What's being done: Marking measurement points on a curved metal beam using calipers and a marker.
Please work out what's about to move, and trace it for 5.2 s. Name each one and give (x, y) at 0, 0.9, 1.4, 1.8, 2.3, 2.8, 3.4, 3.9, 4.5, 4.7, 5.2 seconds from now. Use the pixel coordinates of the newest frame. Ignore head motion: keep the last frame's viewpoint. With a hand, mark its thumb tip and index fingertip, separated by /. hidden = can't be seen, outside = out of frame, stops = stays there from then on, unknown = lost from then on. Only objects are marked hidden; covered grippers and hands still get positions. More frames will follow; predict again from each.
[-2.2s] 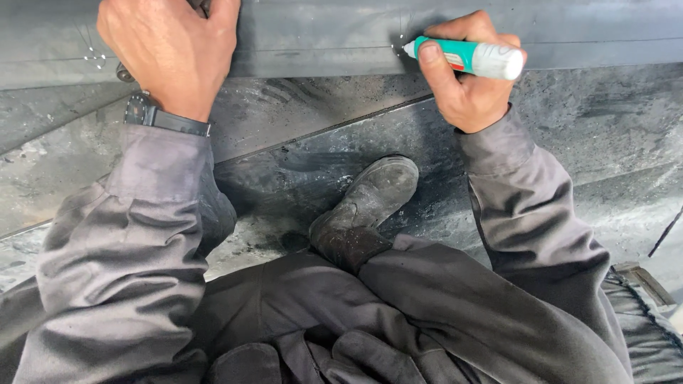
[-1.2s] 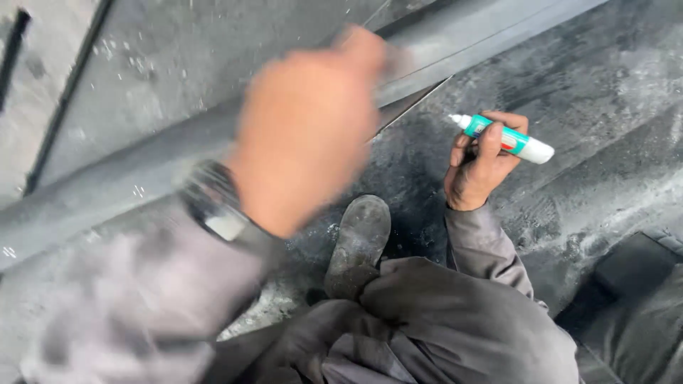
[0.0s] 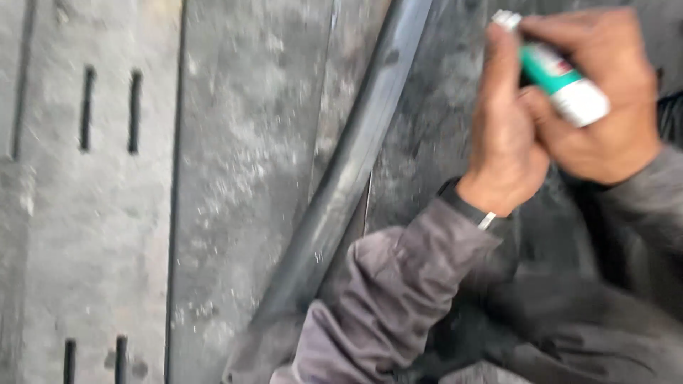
teal and white marker pen: (553, 73) (262, 87) (275, 206) (286, 298) (391, 147) (407, 169) (403, 151) (397, 152) (381, 163) stops
metal divider calipers: hidden (243, 51) (226, 373) (298, 280) (418, 146) (438, 138) (439, 120) (425, 113) (410, 122) stops
left hand: (489, 44)/(541, 52) (232, 54)/(238, 65) (157, 314)/(175, 309) (278, 281)/(292, 276) (407, 142)/(393, 128) (422, 159)/(414, 145) (409, 140)/(406, 135) (405, 138)/(401, 132) (387, 148)/(386, 143) stops
right hand: (519, 96)/(541, 43) (399, 109)/(388, 79) (407, 98)/(386, 77) (421, 71)/(407, 42) (452, 149)/(428, 146) (457, 139)/(440, 133) (451, 122)/(433, 115) (434, 115)/(419, 107) (413, 126)/(400, 117) stops

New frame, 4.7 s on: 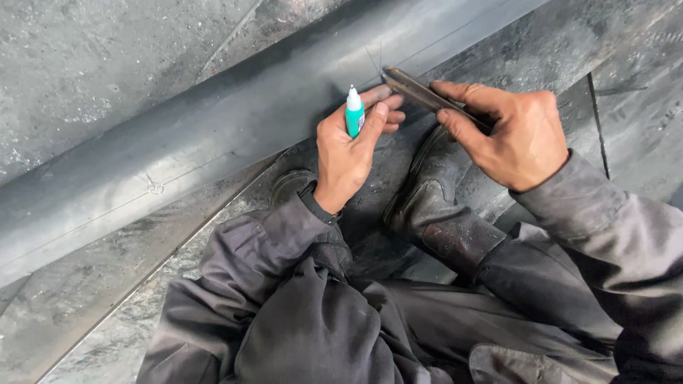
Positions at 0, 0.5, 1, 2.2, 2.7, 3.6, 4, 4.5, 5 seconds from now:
teal and white marker pen: (355, 116) (355, 116) (354, 115) (354, 118) (346, 123) (343, 129) (343, 130) (349, 132) (363, 130)
metal divider calipers: (446, 106) (442, 102) (437, 100) (426, 94) (389, 79) (416, 94) (411, 91) (396, 88) (387, 76)
left hand: (382, 106)/(385, 88) (381, 106)/(387, 89) (379, 104)/(387, 89) (380, 108)/(385, 85) (371, 116)/(375, 90) (367, 119)/(377, 92) (366, 120)/(376, 94) (374, 126)/(382, 101) (387, 125)/(397, 101)
right hand: (441, 118)/(440, 83) (441, 115)/(440, 84) (437, 112)/(437, 81) (430, 108)/(428, 79) (437, 99)/(442, 62) (450, 105)/(408, 87) (448, 101)/(407, 84) (434, 105)/(445, 75) (434, 87)/(450, 65)

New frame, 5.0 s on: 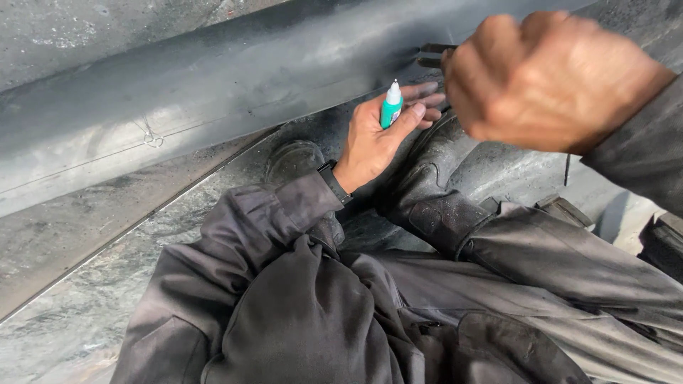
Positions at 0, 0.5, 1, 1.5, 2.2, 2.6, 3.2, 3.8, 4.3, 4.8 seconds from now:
teal and white marker pen: (391, 110) (410, 104) (415, 93) (404, 92) (358, 92) (360, 90) (413, 171) (431, 174) (505, 69) (482, 63)
metal divider calipers: (442, 57) (476, 72) (473, 97) (458, 90) (464, 77) (487, 74) (441, 163) (430, 149) (239, 30) (237, 29)
left hand: (419, 108)/(430, 85) (440, 100)/(450, 84) (446, 77)/(449, 98) (435, 74)/(442, 95) (385, 68)/(401, 83) (389, 69)/(405, 82) (430, 148)/(450, 134) (419, 157)/(426, 145) (267, 35)/(246, 23) (261, 34)/(246, 0)
right hand: (489, 77)/(512, 57) (487, 82)/(487, 74) (478, 114)/(494, 89) (487, 128)/(480, 96) (459, 81)/(463, 68) (510, 59)/(492, 71) (460, 192)/(458, 161) (416, 200)/(444, 163) (477, 56)/(472, 41) (442, 53)/(443, 38)

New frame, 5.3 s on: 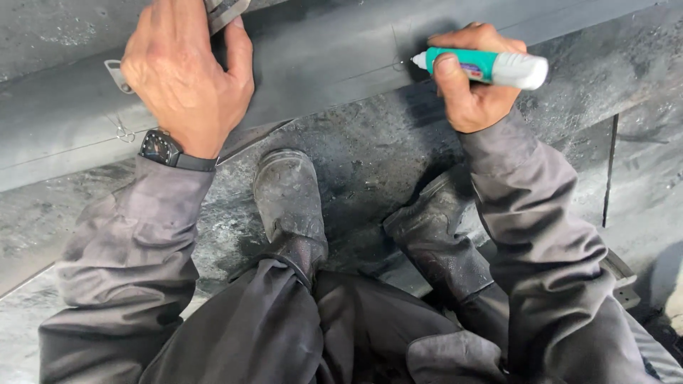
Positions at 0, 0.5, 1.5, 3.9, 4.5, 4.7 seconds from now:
teal and white marker pen: (480, 66) (492, 71) (463, 69) hidden hidden outside
metal divider calipers: (197, 26) (203, 30) (138, 62) outside outside outside
left hand: (228, 30)/(203, 9) (222, 43)/(204, 12) (223, 40)/(211, 31) outside unknown
right hand: (443, 54)/(440, 46) (440, 63)/(438, 55) (415, 64)/(420, 56) unknown

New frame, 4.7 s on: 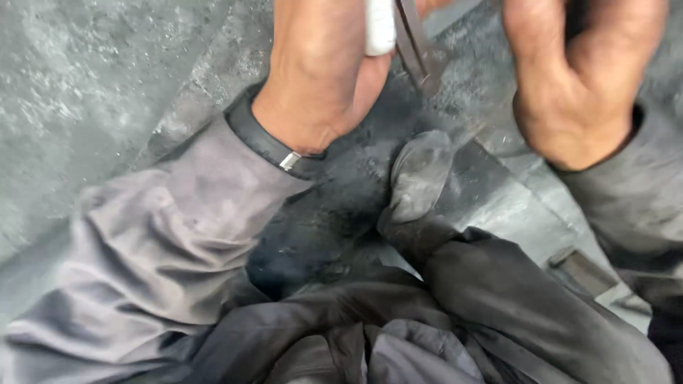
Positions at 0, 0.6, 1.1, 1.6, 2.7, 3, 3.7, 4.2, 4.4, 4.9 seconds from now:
teal and white marker pen: (379, 21) (400, 107) (359, 121) (355, 102) (353, 100) (361, 113) (383, 127) (381, 120) (386, 118) (374, 110)
metal divider calipers: (414, 45) (453, 93) (415, 101) (406, 74) (392, 65) (381, 61) (350, 78) (354, 63) (391, 66) (379, 96)
left hand: outside (434, 100)/(422, 74) (379, 98)/(389, 96) (374, 83)/(384, 80) (371, 79)/(381, 77) (377, 89)/(378, 74) (395, 108)/(389, 87) (384, 96)/(394, 78) (385, 91)/(402, 79) (383, 86)/(399, 96)
right hand: (470, 42)/(459, 20) (480, 103)/(451, 71) (418, 112)/(421, 86) (407, 84)/(406, 61) (396, 75)/(392, 53) (392, 73)/(386, 51) (400, 69)/(389, 40) (376, 54)/(368, 46) (395, 70)/(399, 53) (382, 114)/(389, 75)

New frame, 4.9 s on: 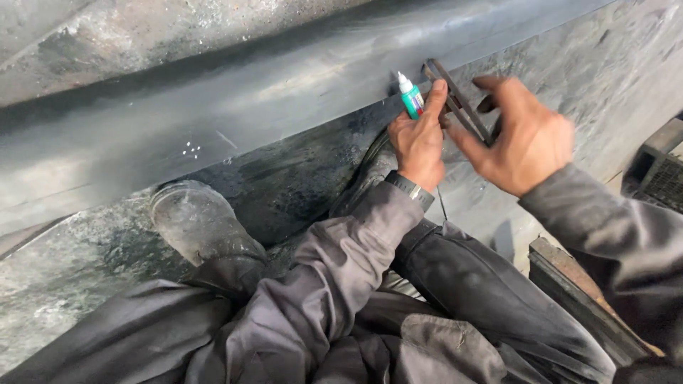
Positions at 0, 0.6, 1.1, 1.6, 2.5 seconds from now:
teal and white marker pen: (413, 102) (410, 104) (400, 110) (385, 112) (456, 133)
metal divider calipers: (461, 103) (449, 91) (437, 88) (456, 71) (460, 109)
left hand: (438, 85)/(441, 98) (434, 83)/(438, 98) (420, 85)/(427, 98) (403, 89)/(414, 92) (478, 116)/(476, 111)
right hand: (459, 123)/(481, 88) (483, 116)/(462, 90) (449, 116)/(453, 99) (468, 60)/(460, 70) (455, 176)/(486, 133)

